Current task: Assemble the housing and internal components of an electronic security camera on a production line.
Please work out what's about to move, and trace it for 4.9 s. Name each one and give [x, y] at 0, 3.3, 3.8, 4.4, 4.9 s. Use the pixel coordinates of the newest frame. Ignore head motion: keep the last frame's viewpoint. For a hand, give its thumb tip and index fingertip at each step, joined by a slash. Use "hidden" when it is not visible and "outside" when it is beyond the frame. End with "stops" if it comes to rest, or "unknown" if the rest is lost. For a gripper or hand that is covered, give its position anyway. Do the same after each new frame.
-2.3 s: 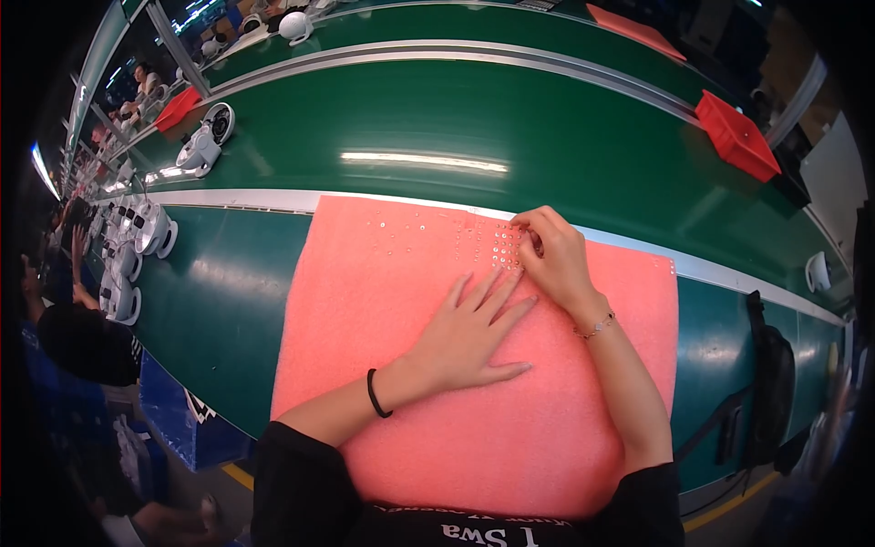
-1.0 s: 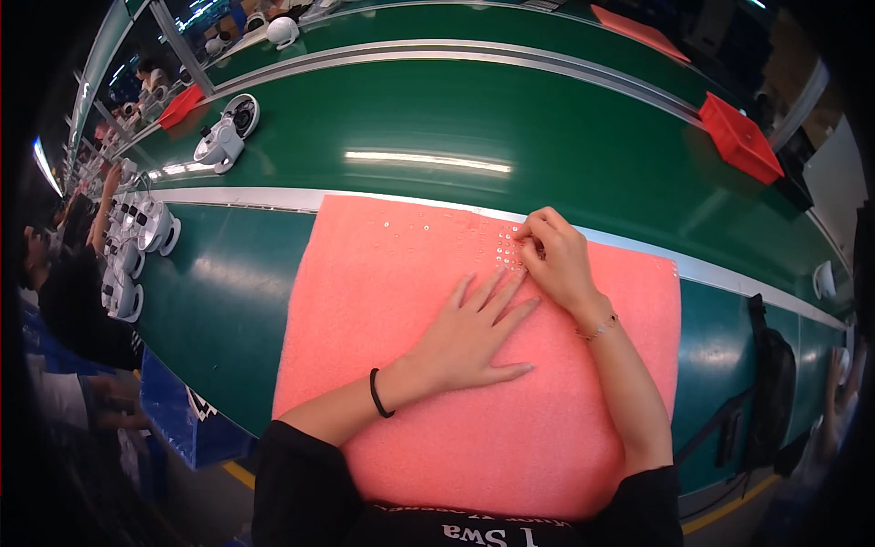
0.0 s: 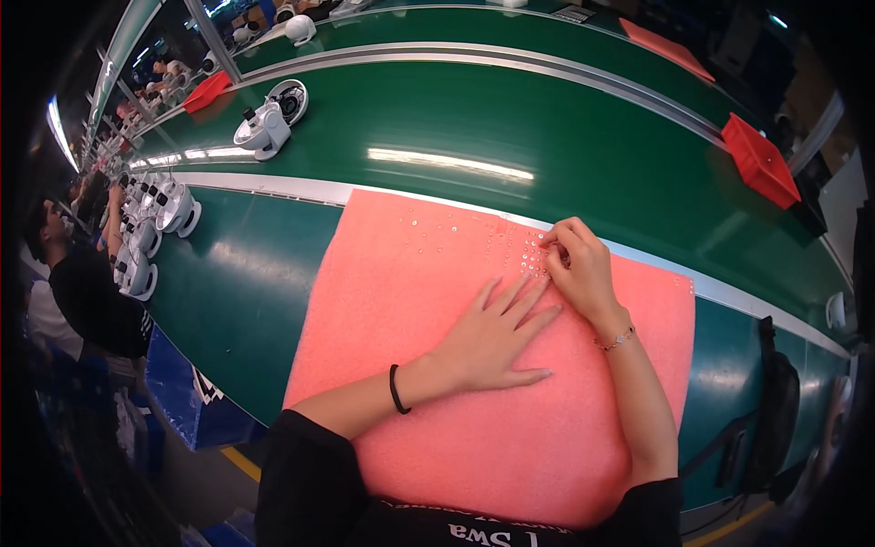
white security camera body with base: [262, 130] [262, 130] [262, 130] [262, 130] [389, 127]

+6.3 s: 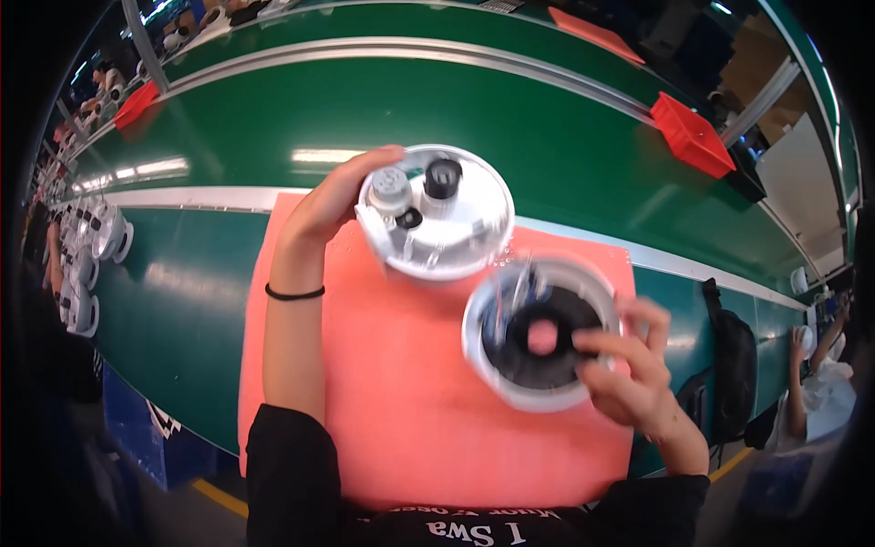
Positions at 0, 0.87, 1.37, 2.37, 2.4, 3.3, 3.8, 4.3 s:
white security camera body with base: [435, 212] [429, 387] [432, 395] [431, 377] [432, 377] [433, 374] [497, 293] [635, 41]
black and white camera front cover: [543, 332] [472, 438] [485, 451] [455, 428] [456, 429] [449, 427] [511, 372] [592, 161]
left hand: [403, 155]/[424, 168] [431, 482]/[401, 412] [428, 520]/[396, 431] [422, 452]/[362, 432] [421, 452]/[361, 433] [415, 443]/[355, 431] [459, 384]/[429, 246] [416, 161]/[440, 97]
right hand: [581, 370]/[581, 364] [524, 444]/[517, 398] [540, 455]/[530, 413] [486, 391]/[528, 385] [488, 394]/[529, 385] [482, 465]/[444, 421] [478, 359]/[514, 247] [512, 251]/[595, 80]

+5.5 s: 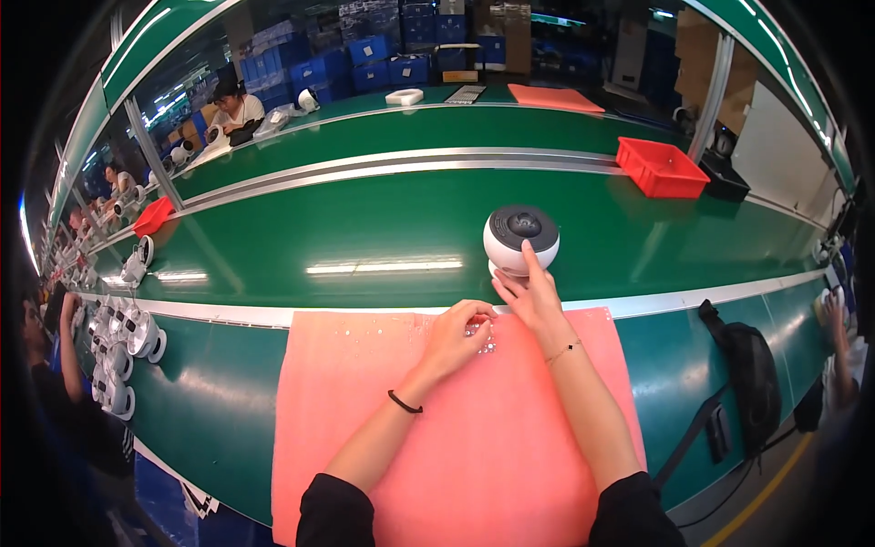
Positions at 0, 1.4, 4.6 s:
white security camera body with base: [521, 256] [568, 258] [568, 258]
black and white camera front cover: [522, 228] [576, 231] [576, 231]
left hand: [487, 325]/[488, 313] [486, 345]/[486, 327] outside
right hand: [522, 246]/[518, 255] [479, 304]/[472, 307] [463, 309]/[459, 313]

